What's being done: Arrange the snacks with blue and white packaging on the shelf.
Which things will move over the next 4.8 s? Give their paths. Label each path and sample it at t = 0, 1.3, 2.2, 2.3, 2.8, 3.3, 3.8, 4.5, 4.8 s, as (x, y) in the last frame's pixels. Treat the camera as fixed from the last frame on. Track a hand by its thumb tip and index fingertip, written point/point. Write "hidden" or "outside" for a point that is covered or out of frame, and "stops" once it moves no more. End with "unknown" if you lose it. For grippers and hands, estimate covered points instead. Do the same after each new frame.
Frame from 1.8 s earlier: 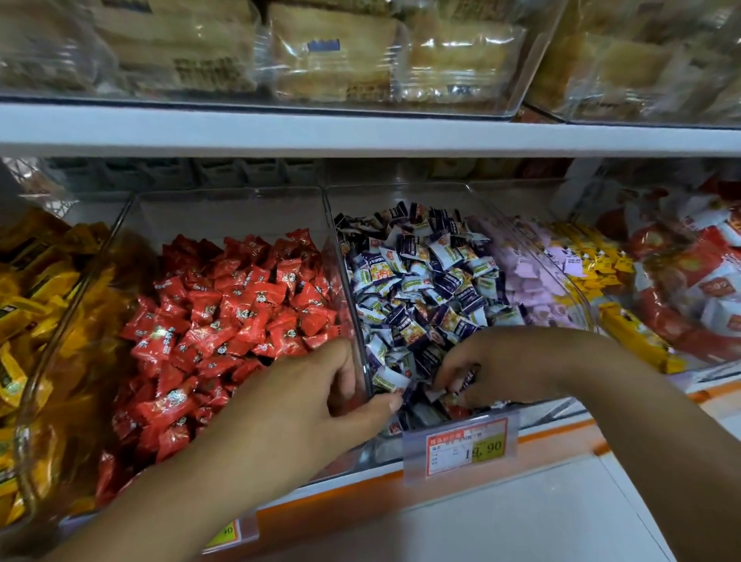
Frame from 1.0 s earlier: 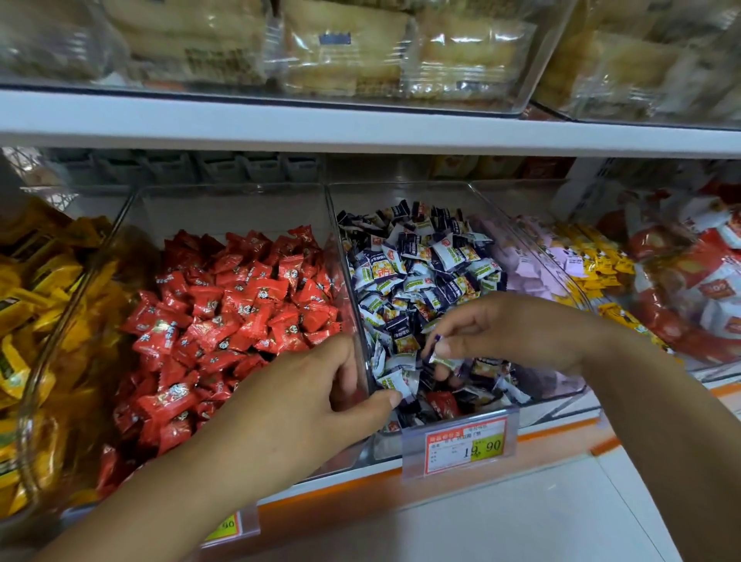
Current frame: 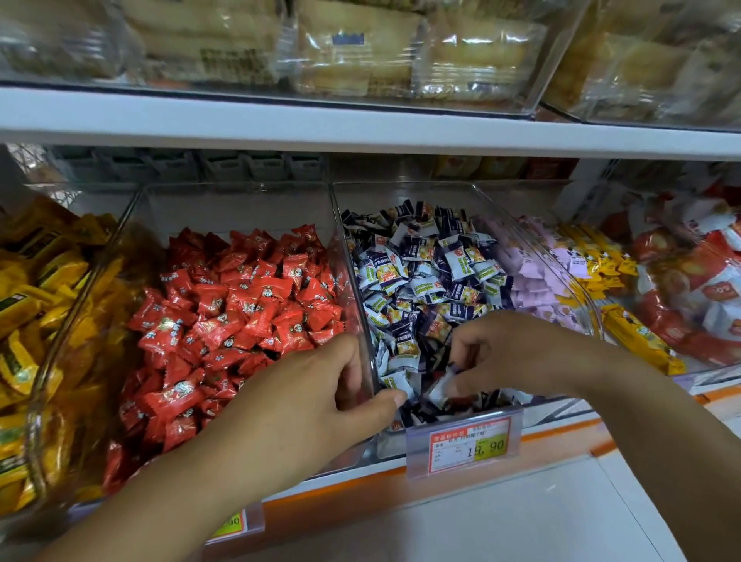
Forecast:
red wrapped candy: (460, 402) hidden hidden hidden hidden (414, 327) (373, 275) (344, 256) (342, 273)
bunch of blue and white snack packets: hidden hidden hidden hidden hidden (448, 326) (422, 283) (389, 286) (393, 285)
right hand: (437, 389)/(454, 375) (392, 390)/(366, 339) (413, 363)/(385, 331) (418, 352)/(397, 334) (403, 373)/(380, 341) (416, 356)/(411, 323) (381, 304)/(375, 280) (370, 304)/(346, 260) (368, 302)/(358, 277)

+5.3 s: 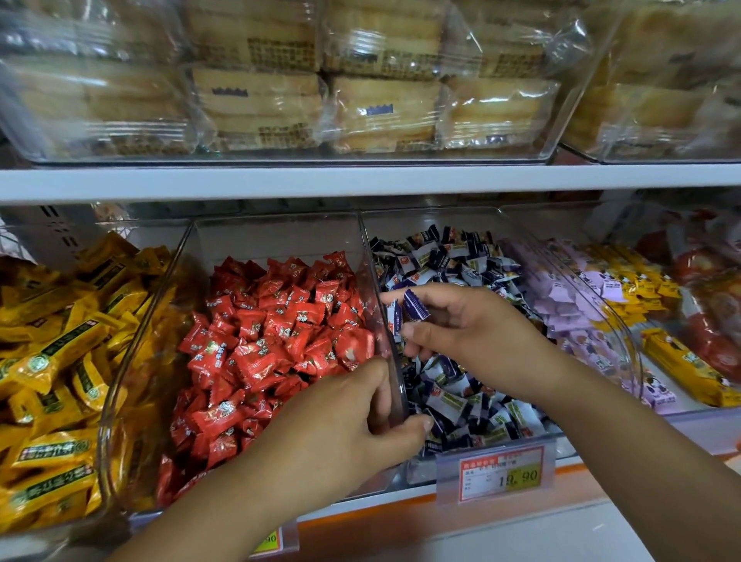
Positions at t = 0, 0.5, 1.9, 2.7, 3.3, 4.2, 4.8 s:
yellow wrapped snack bar: hidden hidden (463, 303) (386, 363) (378, 395) stops
left hand: (438, 421)/(385, 415) (437, 421)/(385, 416) (439, 422)/(383, 419) (433, 386)/(417, 344) (432, 392)/(388, 372) (439, 402)/(388, 282) (435, 392)/(374, 282)
right hand: (402, 326)/(380, 293) (460, 366)/(448, 353) (456, 312)/(446, 291) (402, 359)/(410, 320) (428, 363)/(424, 329) (479, 347)/(470, 301) (444, 327)/(426, 279)

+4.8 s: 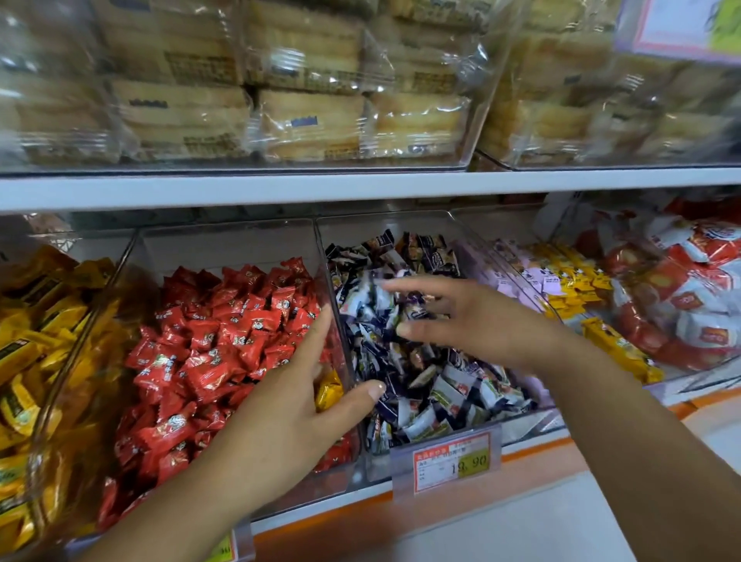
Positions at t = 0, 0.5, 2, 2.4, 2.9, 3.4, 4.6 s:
yellow wrapped snack bar: (329, 392) (335, 398) (334, 397) (333, 394) (331, 397) (330, 397) (330, 407)
left hand: (383, 387)/(325, 286) (392, 413)/(334, 289) (390, 410)/(334, 286) (392, 407)/(331, 286) (394, 407)/(328, 286) (392, 401)/(329, 282) (395, 409)/(329, 298)
right hand: (395, 325)/(378, 281) (419, 387)/(424, 306) (418, 300)/(439, 250) (416, 305)/(406, 283) (438, 373)/(418, 354) (368, 331)/(357, 301) (403, 320)/(397, 308)

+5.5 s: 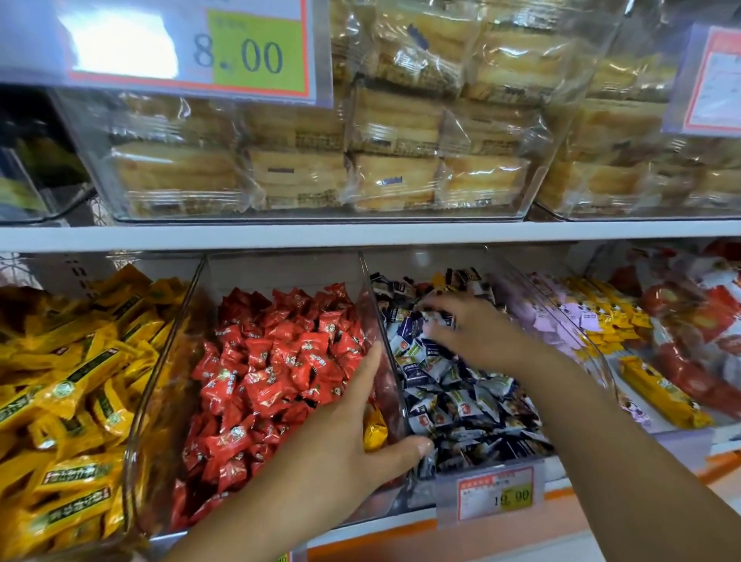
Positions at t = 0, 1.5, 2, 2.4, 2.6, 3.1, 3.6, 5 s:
yellow wrapped snack bar: (374, 429) (346, 391) (337, 372) (337, 380) (335, 378) (358, 389) (358, 389) (363, 410)
yellow wrapped snack bar: (440, 282) (451, 335) (455, 316) (362, 364) (354, 367) (377, 384) (377, 385) (382, 411)
red wrapped candy: hidden hidden hidden hidden hidden hidden (432, 310) (410, 311)
left hand: (438, 440)/(381, 323) (373, 376)/(394, 343) (382, 364)/(389, 338) (388, 377)/(386, 334) (381, 371)/(381, 343) (428, 393)/(385, 307) (424, 389)/(380, 305) (430, 428)/(386, 321)
right hand: (419, 323)/(414, 300) (475, 332)/(463, 327) (472, 280)/(466, 283) (394, 325)/(384, 322) (446, 325)/(433, 317) (426, 300)/(424, 283) (430, 321)/(426, 305) (407, 300)/(405, 301)

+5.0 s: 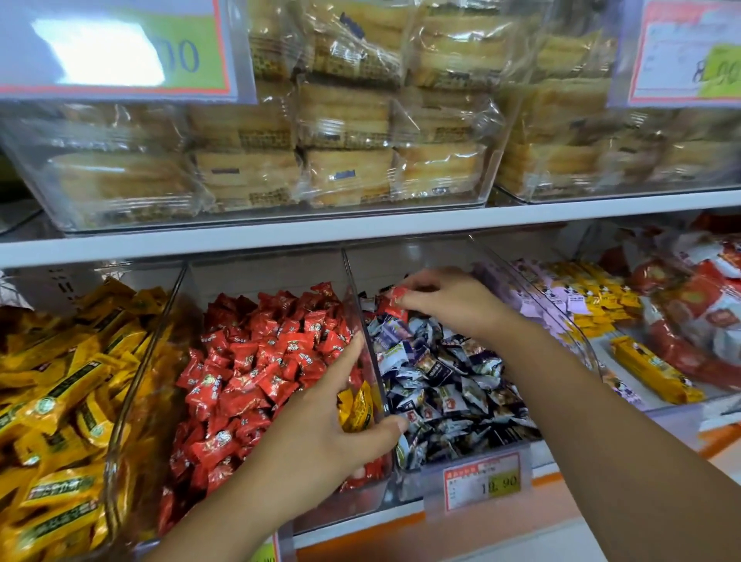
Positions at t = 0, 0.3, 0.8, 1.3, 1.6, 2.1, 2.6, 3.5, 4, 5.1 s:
red wrapped candy: (394, 305) (389, 257) hidden hidden hidden hidden hidden hidden hidden hidden
red wrapped candy: hidden hidden hidden (374, 308) (424, 306) (432, 337) (422, 303) hidden hidden hidden
blue and white snack packet: hidden hidden hidden (387, 301) (447, 305) (429, 353) hidden hidden hidden hidden
right hand: (390, 294)/(388, 295) (380, 268)/(366, 254) (369, 320)/(370, 290) (377, 317)/(381, 279) (428, 321)/(414, 286) (468, 301)/(443, 298) (419, 308)/(433, 308) (401, 325)/(402, 309) (417, 308)/(427, 276) (419, 364)/(415, 327)

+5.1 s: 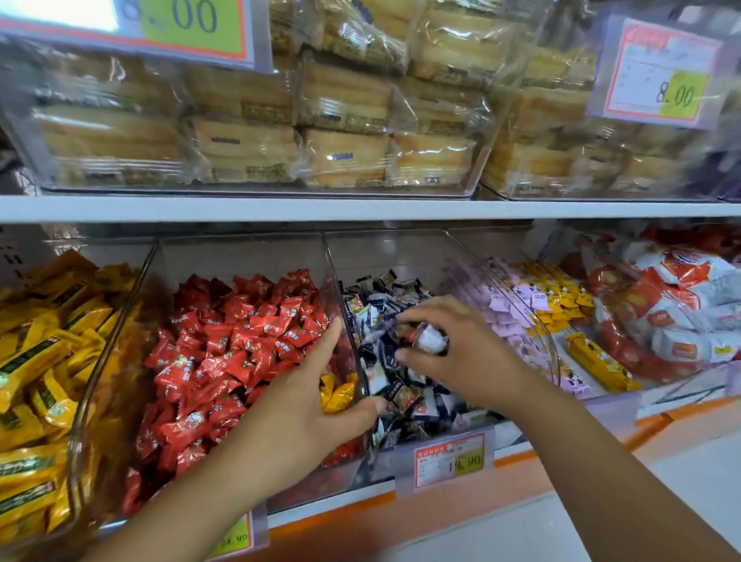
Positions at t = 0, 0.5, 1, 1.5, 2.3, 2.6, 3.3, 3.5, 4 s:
yellow wrapped snack bar: (326, 389) (329, 390) (329, 390) (328, 391) (328, 392) (330, 390) (326, 403) (328, 407) (324, 412)
yellow wrapped snack bar: (342, 396) (343, 397) (344, 397) (342, 399) (343, 399) (344, 397) (342, 410) (344, 415) (340, 417)
bunch of red wrapped candies: (408, 334) (451, 318) (453, 308) (449, 326) (441, 310) (454, 302) (428, 306) (377, 273) hidden
left hand: (395, 407)/(350, 302) (390, 405)/(343, 298) (392, 407)/(347, 300) (392, 407)/(347, 300) (393, 406)/(347, 302) (395, 406)/(349, 301) (388, 417)/(347, 321) (392, 423)/(349, 328) (386, 423)/(345, 331)
right hand: (395, 351)/(393, 316) (456, 333)/(439, 297) (462, 307)/(446, 282) (443, 341)/(438, 332) (438, 314)/(423, 285) (440, 302)/(437, 293) (420, 313)/(412, 303) (369, 282)/(363, 265) (385, 322)/(377, 318)

